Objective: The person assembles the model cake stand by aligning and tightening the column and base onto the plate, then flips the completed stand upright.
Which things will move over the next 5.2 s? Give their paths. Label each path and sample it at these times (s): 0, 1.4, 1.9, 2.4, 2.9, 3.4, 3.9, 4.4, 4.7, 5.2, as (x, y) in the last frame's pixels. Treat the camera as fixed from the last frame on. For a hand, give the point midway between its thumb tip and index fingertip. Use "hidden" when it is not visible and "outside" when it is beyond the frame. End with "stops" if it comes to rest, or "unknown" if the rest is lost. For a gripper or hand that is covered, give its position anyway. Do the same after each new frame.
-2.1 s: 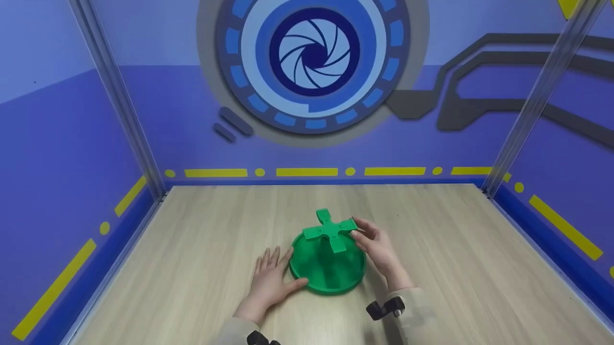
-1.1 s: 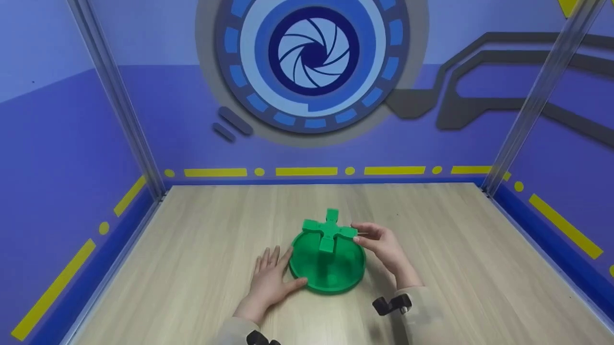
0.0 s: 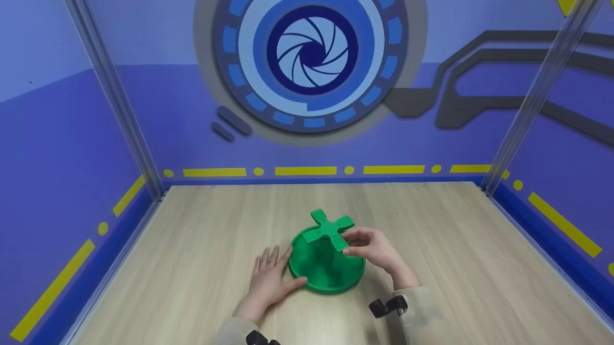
right hand: (345, 247) (361, 227) (359, 228) (354, 236) (350, 241) (344, 244) (338, 246) (353, 231) (360, 224) (357, 227)

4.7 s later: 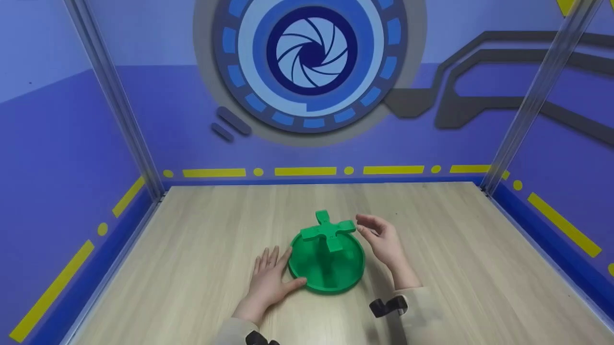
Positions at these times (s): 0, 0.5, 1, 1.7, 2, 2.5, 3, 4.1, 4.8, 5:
right hand: (360, 224) (357, 227) (355, 234) (347, 244) (344, 246) (337, 250) (341, 246) (357, 231) (352, 240) (350, 242)

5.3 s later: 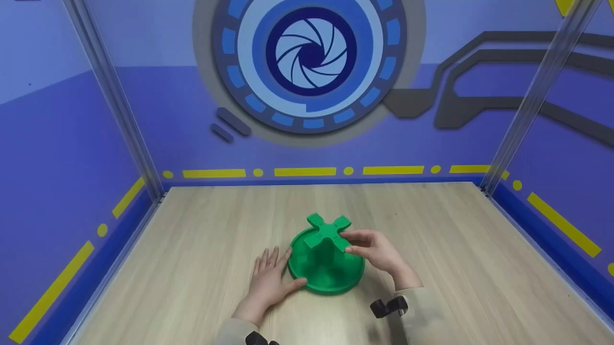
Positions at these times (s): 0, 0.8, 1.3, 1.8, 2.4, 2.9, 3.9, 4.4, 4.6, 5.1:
right hand: (346, 245) (337, 250) (339, 248) (361, 228) (357, 230) (355, 236) (343, 246) (336, 250) (335, 250) (343, 244)

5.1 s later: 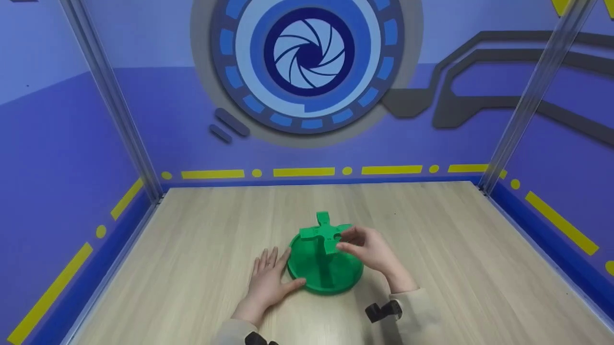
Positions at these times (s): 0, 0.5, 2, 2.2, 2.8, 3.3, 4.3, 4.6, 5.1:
right hand: (342, 244) (359, 229) (349, 242) (348, 242) (345, 244) (345, 245) (364, 249) (363, 259) (359, 265)

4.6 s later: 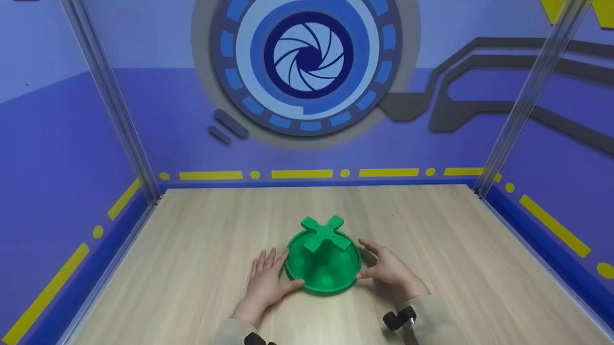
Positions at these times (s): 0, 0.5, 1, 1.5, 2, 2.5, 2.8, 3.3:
green cross-shaped base with column: (324, 232) (324, 232) (324, 232) (324, 226) (322, 210) (318, 199) (318, 201) hidden
round green plate: (323, 264) (323, 264) (322, 264) (323, 258) (321, 251) (322, 236) stops
right hand: (361, 260) (357, 266) (355, 268) (355, 262) (356, 255) (363, 237) (363, 236) (366, 229)

